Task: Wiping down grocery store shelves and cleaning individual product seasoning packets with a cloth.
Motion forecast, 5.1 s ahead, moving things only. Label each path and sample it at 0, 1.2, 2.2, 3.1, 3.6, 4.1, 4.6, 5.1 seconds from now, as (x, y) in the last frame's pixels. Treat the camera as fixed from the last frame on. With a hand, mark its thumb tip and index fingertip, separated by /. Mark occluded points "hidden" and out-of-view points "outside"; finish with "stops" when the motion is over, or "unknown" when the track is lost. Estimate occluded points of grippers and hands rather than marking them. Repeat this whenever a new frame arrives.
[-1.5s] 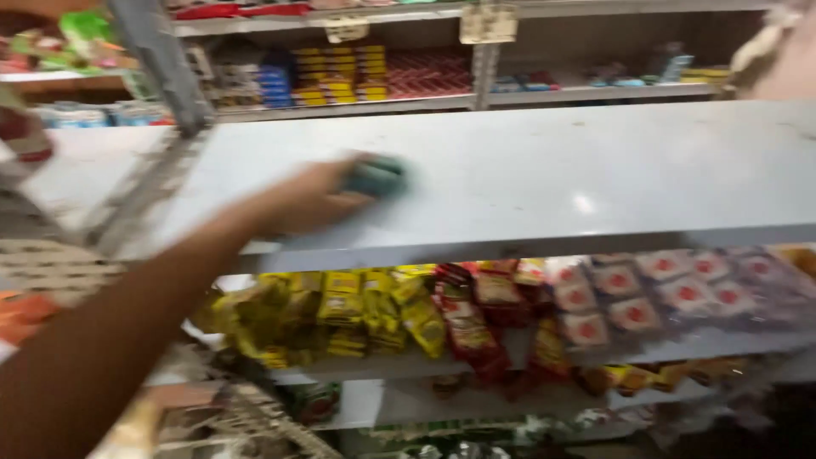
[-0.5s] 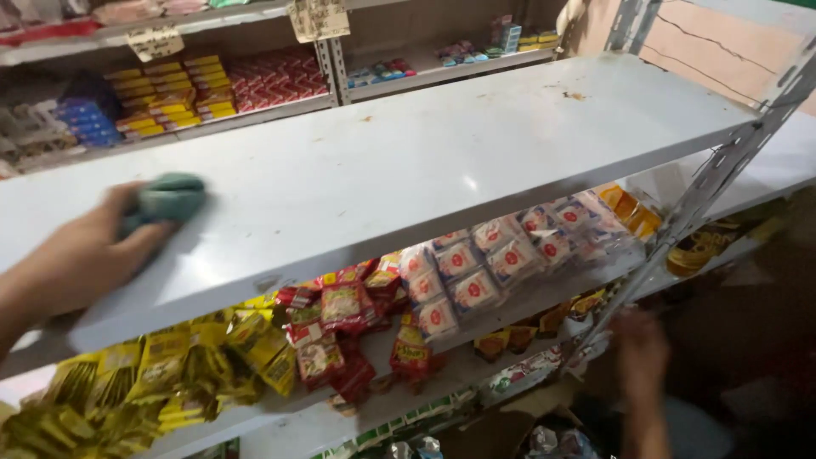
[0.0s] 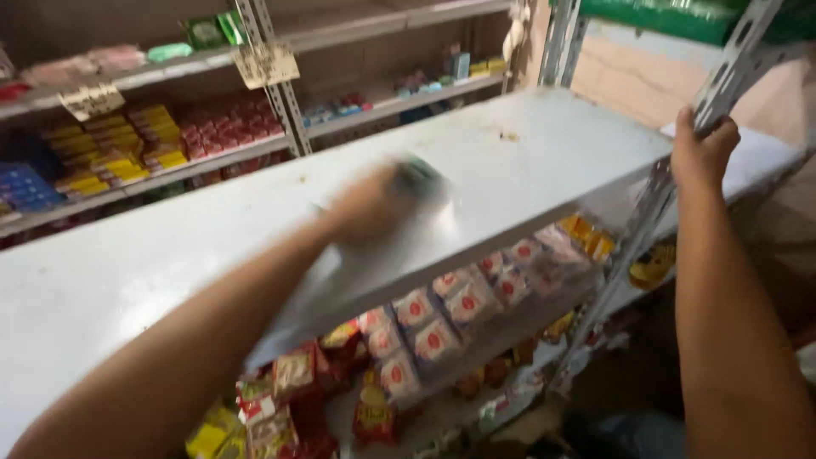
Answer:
teal polka-dot cloth: (416, 182) (390, 131) (578, 77) (656, 108) (411, 205) outside outside outside
left hand: (403, 191)/(405, 186) (395, 150)/(384, 129) (588, 97)/(564, 86) (650, 126)/(629, 114) (402, 240)/(406, 199) outside outside outside
right hand: (690, 110)/(730, 114) (694, 103)/(749, 105) (705, 97)/(756, 99) (712, 96)/(756, 101) (710, 110)/(742, 119) (583, 233)/(582, 227) outside outside

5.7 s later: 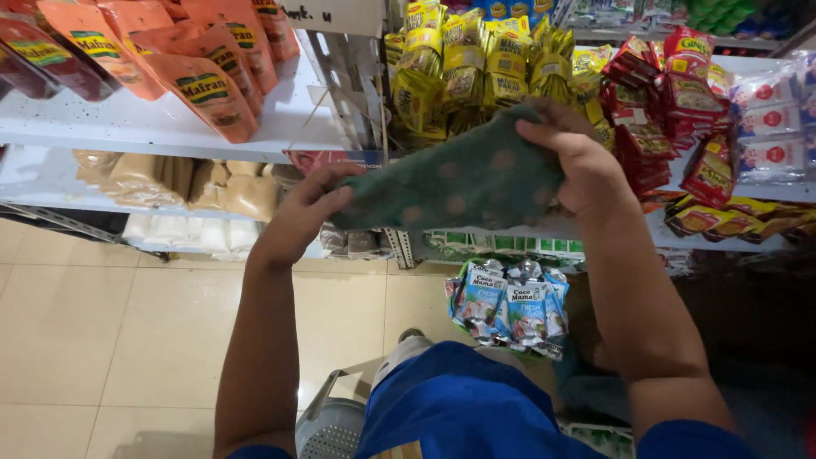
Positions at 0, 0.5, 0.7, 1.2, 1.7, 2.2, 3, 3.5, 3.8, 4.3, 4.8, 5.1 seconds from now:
teal polka-dot cloth: (459, 179) (460, 156) (442, 169) (411, 224) (474, 257) (481, 215) (500, 234) (492, 236) (469, 245) (427, 248) (449, 241) (450, 207)
left hand: (349, 201)/(360, 168) (345, 173)/(340, 178) (346, 169)/(334, 168) (310, 221)/(341, 216) (405, 256)/(408, 251) (384, 231)/(371, 245) (424, 257)/(409, 243) (387, 255)/(387, 238) (371, 254)/(378, 252) (366, 267)/(360, 253) (328, 260)/(291, 242) (407, 165)/(427, 141)
right hand: (521, 124)/(517, 111) (543, 110)/(535, 98) (535, 142)/(528, 133) (471, 212)/(471, 199) (526, 241)/(517, 245) (569, 215)/(567, 195) (579, 179)/(572, 180) (579, 188)/(572, 189) (551, 204)/(533, 187) (479, 214)/(484, 210) (601, 179)/(604, 167) (448, 152)/(439, 132)

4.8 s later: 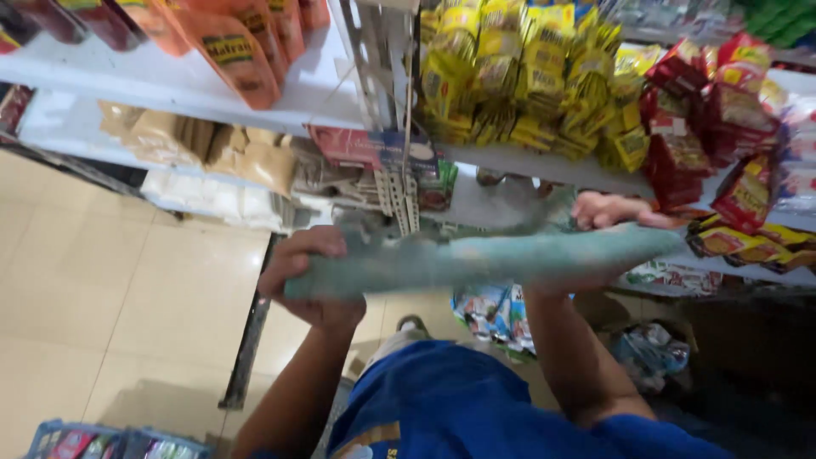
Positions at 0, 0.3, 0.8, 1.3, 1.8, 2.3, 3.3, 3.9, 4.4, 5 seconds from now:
teal polka-dot cloth: (465, 259) (471, 230) (453, 206) (497, 229) (609, 269) (599, 263) (647, 285) (589, 282) (514, 292) (514, 337)
gray plastic stool: (336, 422) (336, 422) (336, 422) (336, 422) (336, 422) (336, 422) (336, 422) (336, 422) (336, 422) (344, 374)
left hand: (339, 264)/(305, 240) (432, 183)/(456, 161) (427, 164)/(433, 123) (466, 228)/(467, 164) (560, 283)/(568, 242) (572, 239)/(560, 212) (623, 293)/(640, 304) (581, 308)/(563, 262) (497, 314)/(488, 300) unknown
right hand: (636, 213)/(641, 200) (477, 173)/(470, 149) (451, 157)/(473, 137) (536, 227)/(545, 203) (654, 248)/(649, 220) (653, 260)/(652, 261) (688, 255)/(664, 233) (604, 268)/(609, 224) (536, 278)/(523, 277) (518, 328)/(513, 323)

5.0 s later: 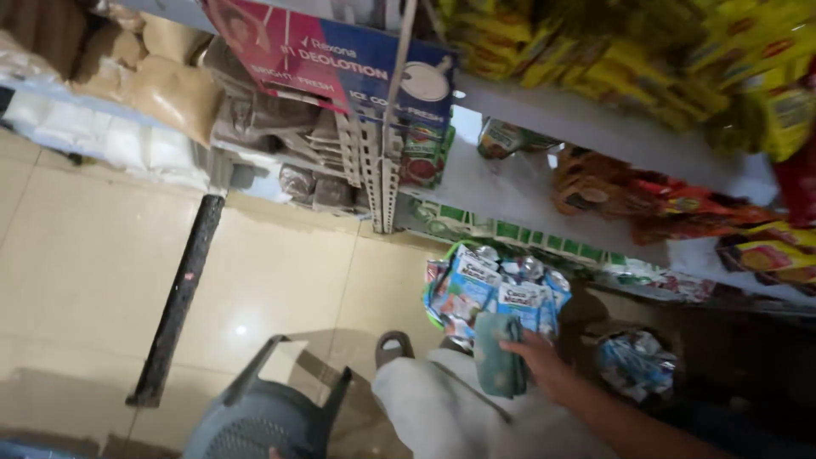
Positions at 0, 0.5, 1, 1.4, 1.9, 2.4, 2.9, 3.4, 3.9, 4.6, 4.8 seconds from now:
teal polka-dot cloth: (498, 353) (482, 366) (498, 355) (415, 307) (390, 319) (450, 299) (536, 249) (705, 237) hidden outside outside
bundle of yellow seasoning packets: outside outside outside outside outside outside (805, 160) (787, 171) (714, 307) (695, 213) (757, 205)
gray plastic stool: (282, 408) (289, 352) outside stops
right hand: (505, 343)/(499, 335) (490, 356)/(486, 347) (499, 355)/(498, 337) (619, 253)/(612, 204) outside outside outside/(800, 105) outside (795, 269)/(744, 187) (672, 280)/(781, 110) (783, 310)/outside

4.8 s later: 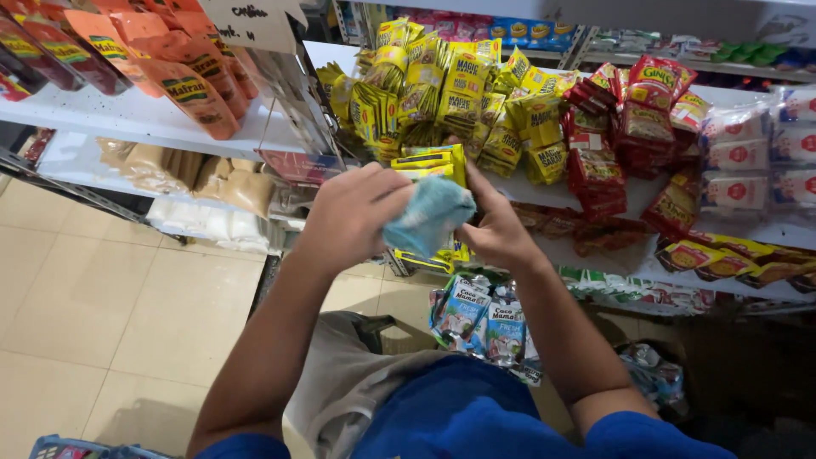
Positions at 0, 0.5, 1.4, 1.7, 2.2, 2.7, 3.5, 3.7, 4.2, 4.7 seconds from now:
teal polka-dot cloth: (430, 215) (463, 274) (424, 225) (419, 245) (339, 213) (386, 232) (386, 240) (331, 208) (472, 238) (455, 281)
bundle of yellow seasoning packets: (431, 191) (441, 187) (454, 231) (446, 206) (446, 197) (450, 184) (468, 182) (470, 182) (447, 171) (453, 190)
left hand: (406, 213)/(421, 196) (435, 257)/(471, 243) (414, 224)/(417, 195) (413, 232)/(408, 229) (377, 225)/(360, 209) (439, 251)/(408, 222) (413, 231)/(392, 214) (363, 213)/(342, 193) (424, 248)/(477, 193) (421, 277)/(466, 228)
right hand: (444, 222)/(450, 148) (449, 212)/(462, 144) (467, 235)/(462, 160) (468, 229)/(460, 153) (451, 205)/(452, 169) (470, 169)/(476, 139) (470, 185)/(464, 173) (474, 197)/(479, 178) (467, 196)/(466, 155) (455, 213)/(476, 161)

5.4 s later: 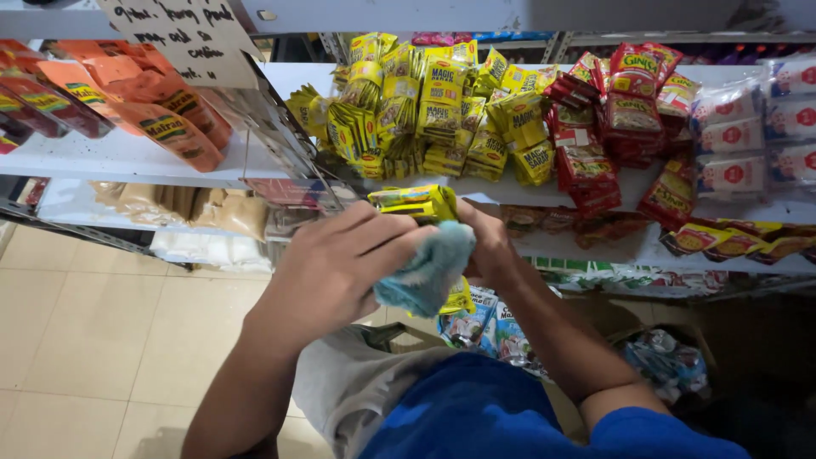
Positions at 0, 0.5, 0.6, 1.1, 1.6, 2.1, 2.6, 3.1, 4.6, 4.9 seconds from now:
teal polka-dot cloth: (427, 269) (429, 269) (416, 273) (382, 249) (370, 258) (421, 274) (432, 279) (342, 257) (383, 256) (376, 225)
bundle of yellow seasoning packets: (422, 219) (412, 220) (417, 221) (433, 266) (426, 272) (445, 287) (437, 303) (435, 289) (491, 280) (471, 234)
left hand: (388, 271)/(418, 227) (381, 279)/(413, 236) (365, 283)/(397, 245) (347, 274)/(356, 231) (332, 289)/(363, 244) (375, 283)/(411, 246) (384, 284)/(422, 252) (308, 284)/(342, 240) (388, 262)/(410, 243) (389, 211)/(387, 201)
right hand: (452, 219)/(438, 199) (434, 234)/(427, 209) (435, 239)/(430, 208) (432, 253)/(436, 215) (424, 263)/(426, 219) (441, 262)/(452, 231) (439, 267)/(439, 244) (439, 270)/(450, 233) (470, 250)/(478, 213) (497, 229)/(448, 223)

